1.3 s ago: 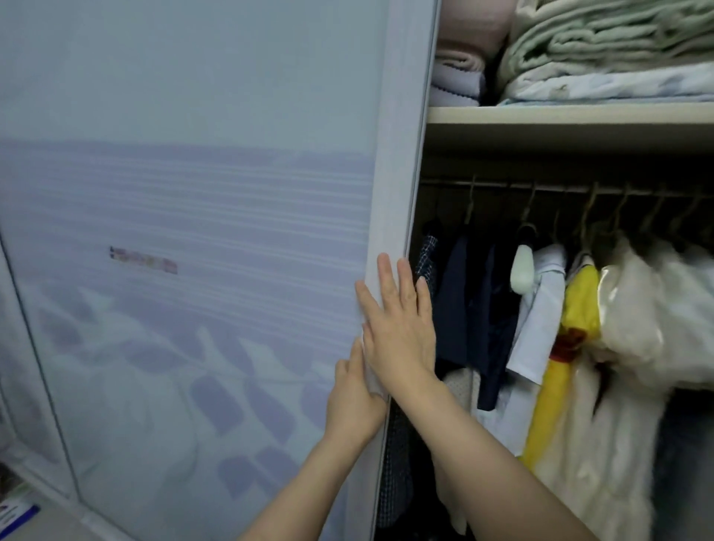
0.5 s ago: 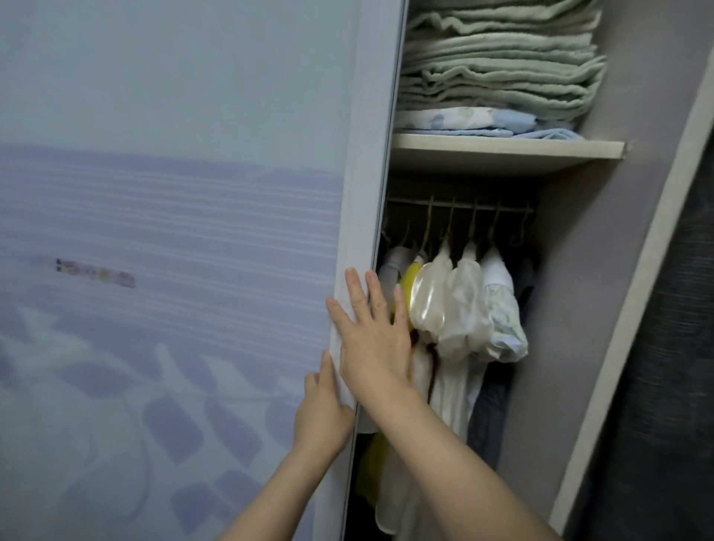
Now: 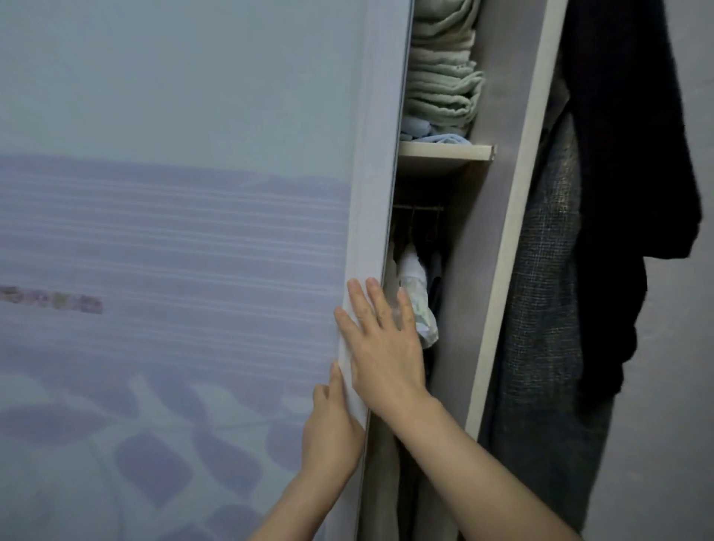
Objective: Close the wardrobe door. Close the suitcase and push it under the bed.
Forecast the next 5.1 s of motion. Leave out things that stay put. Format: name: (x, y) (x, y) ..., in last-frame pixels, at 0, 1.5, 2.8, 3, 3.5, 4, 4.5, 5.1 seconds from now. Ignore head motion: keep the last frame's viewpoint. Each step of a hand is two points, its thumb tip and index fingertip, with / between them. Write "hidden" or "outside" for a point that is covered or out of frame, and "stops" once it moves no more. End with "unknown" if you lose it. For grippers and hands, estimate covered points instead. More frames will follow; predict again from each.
sliding wardrobe door with purple leaf pattern: (145, 307) (219, 309) outside stops
left hand: (346, 403)/(330, 352) (324, 441)/(334, 390) outside outside outside outside outside outside
right hand: (359, 354)/(350, 311) (381, 392)/(374, 346) outside outside outside outside outside outside

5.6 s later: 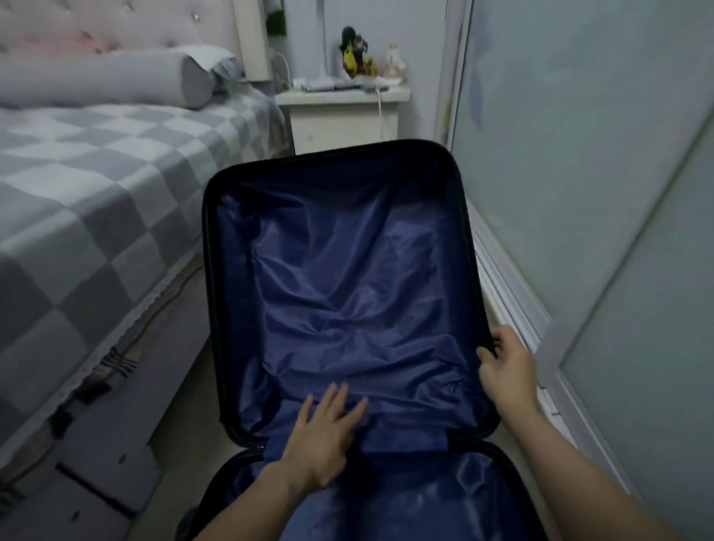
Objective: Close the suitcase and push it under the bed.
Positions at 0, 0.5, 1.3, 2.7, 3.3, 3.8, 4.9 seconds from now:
gold ribbed suitcase with blue lining: (351, 368) (345, 327) (276, 521) outside outside outside (202, 459)
left hand: (348, 417)/(363, 379) (326, 130)/(319, 9) (416, 321)/(350, 203) (205, 438)/(194, 448) (189, 453)/(224, 482) outside (235, 408)/(260, 394)
right hand: (482, 349)/(481, 337) (509, 379)/(509, 374) (519, 328)/(488, 329) (540, 477)/(503, 492) (559, 506)/outside (512, 484)/(522, 485) (171, 482)/(203, 411)

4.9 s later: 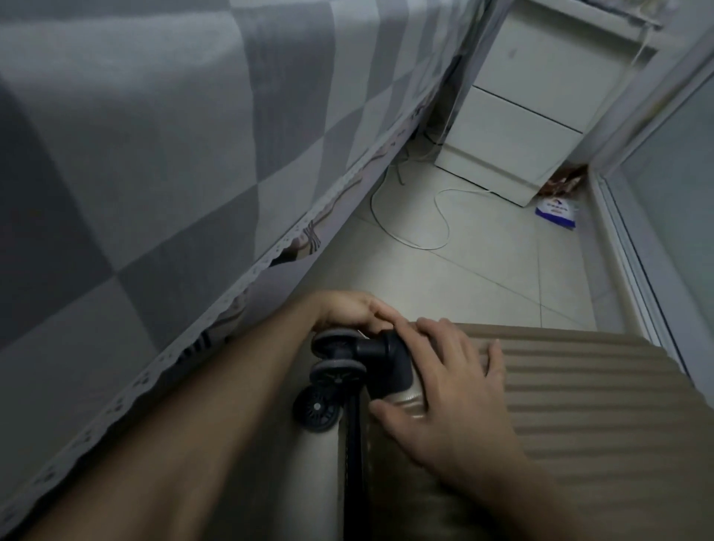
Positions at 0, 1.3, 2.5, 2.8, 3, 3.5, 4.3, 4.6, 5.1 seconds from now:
gold ribbed suitcase with blue lining: (524, 446) (509, 504) outside outside outside outside outside outside outside
left hand: (382, 335)/(408, 332) (332, 371)/(338, 380) unknown
right hand: (369, 407)/(388, 334) (366, 327)/(382, 293) outside outside/(281, 474) (265, 494)/(291, 419) (250, 488)/(273, 471) outside/(277, 535) outside outside

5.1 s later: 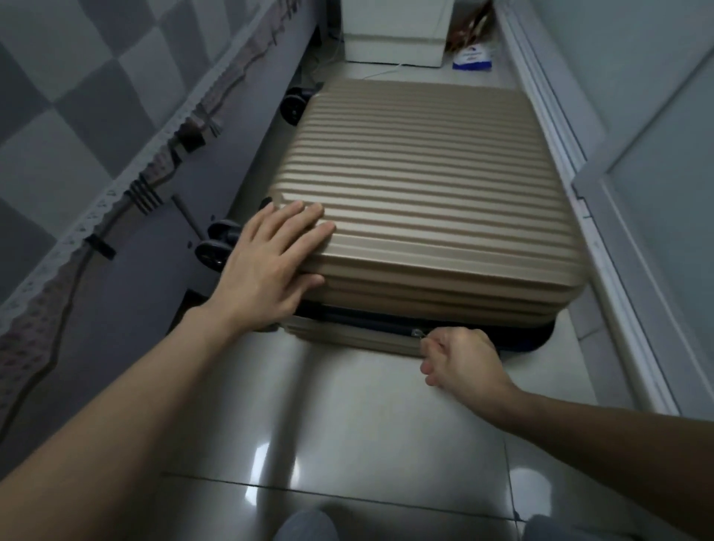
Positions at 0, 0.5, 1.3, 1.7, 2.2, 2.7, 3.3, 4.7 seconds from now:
gold ribbed suitcase with blue lining: (424, 218) (446, 213) (432, 118) (419, 81) (391, 33) (386, 26) (390, 85) (291, 52)
left hand: (322, 271)/(327, 218) (392, 235)/(370, 201) (315, 166)/(304, 146) (277, 173)/(281, 188) outside outside outside outside
right hand: (430, 344)/(431, 369) (518, 348)/(511, 355) (575, 177)/(562, 182) (531, 89)/(521, 132) (421, 118)/(424, 146) outside outside outside

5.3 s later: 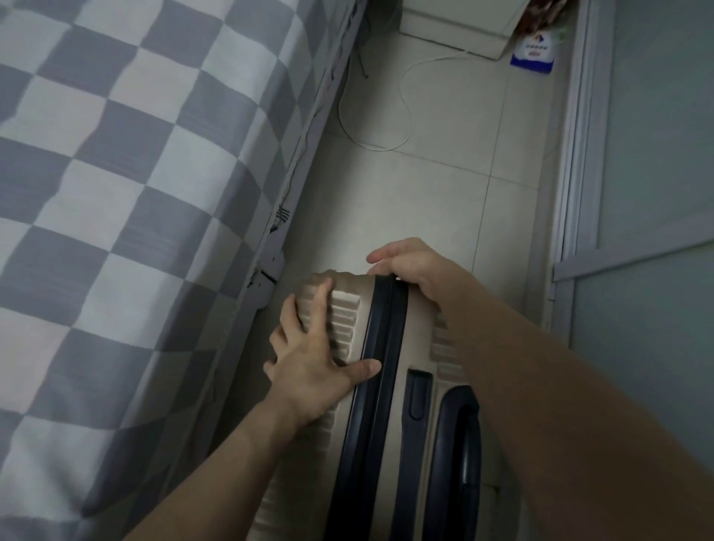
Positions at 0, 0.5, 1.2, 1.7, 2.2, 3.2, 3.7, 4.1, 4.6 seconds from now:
gold ribbed suitcase with blue lining: (374, 424) (374, 430) (388, 434) (376, 474) (366, 513) (349, 493) (348, 493) (349, 497) outside
left hand: (379, 356)/(329, 270) (385, 362)/(338, 274) (402, 376)/(365, 283) (384, 354)/(370, 284) (382, 356)/(374, 291) (346, 342)/(315, 284) (320, 384)/(284, 325) (316, 383)/(278, 337) outside/(239, 450)
right hand: (371, 274)/(367, 263) (385, 279)/(386, 277) (423, 287)/(423, 287) (429, 292)/(439, 294) (426, 350)/(430, 362) outside outside (392, 532)/(462, 477) (367, 539)/(456, 465)

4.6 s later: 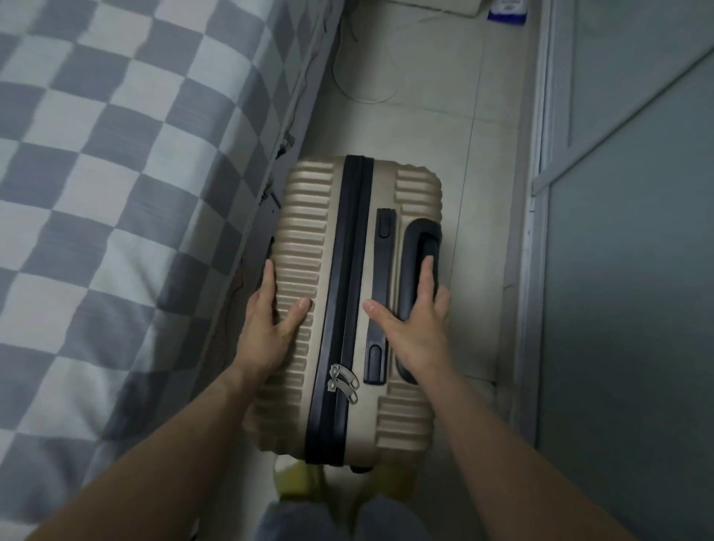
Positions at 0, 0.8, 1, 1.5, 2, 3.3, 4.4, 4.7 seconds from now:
gold ribbed suitcase with blue lining: (346, 312) (303, 513) outside outside outside outside outside outside
left hand: (312, 294)/(268, 250) (269, 482)/(229, 419) outside/(215, 471) outside outside outside outside outside
right hand: (365, 297)/(430, 250) (328, 500)/(409, 442) outside/(405, 501) outside outside outside outside outside

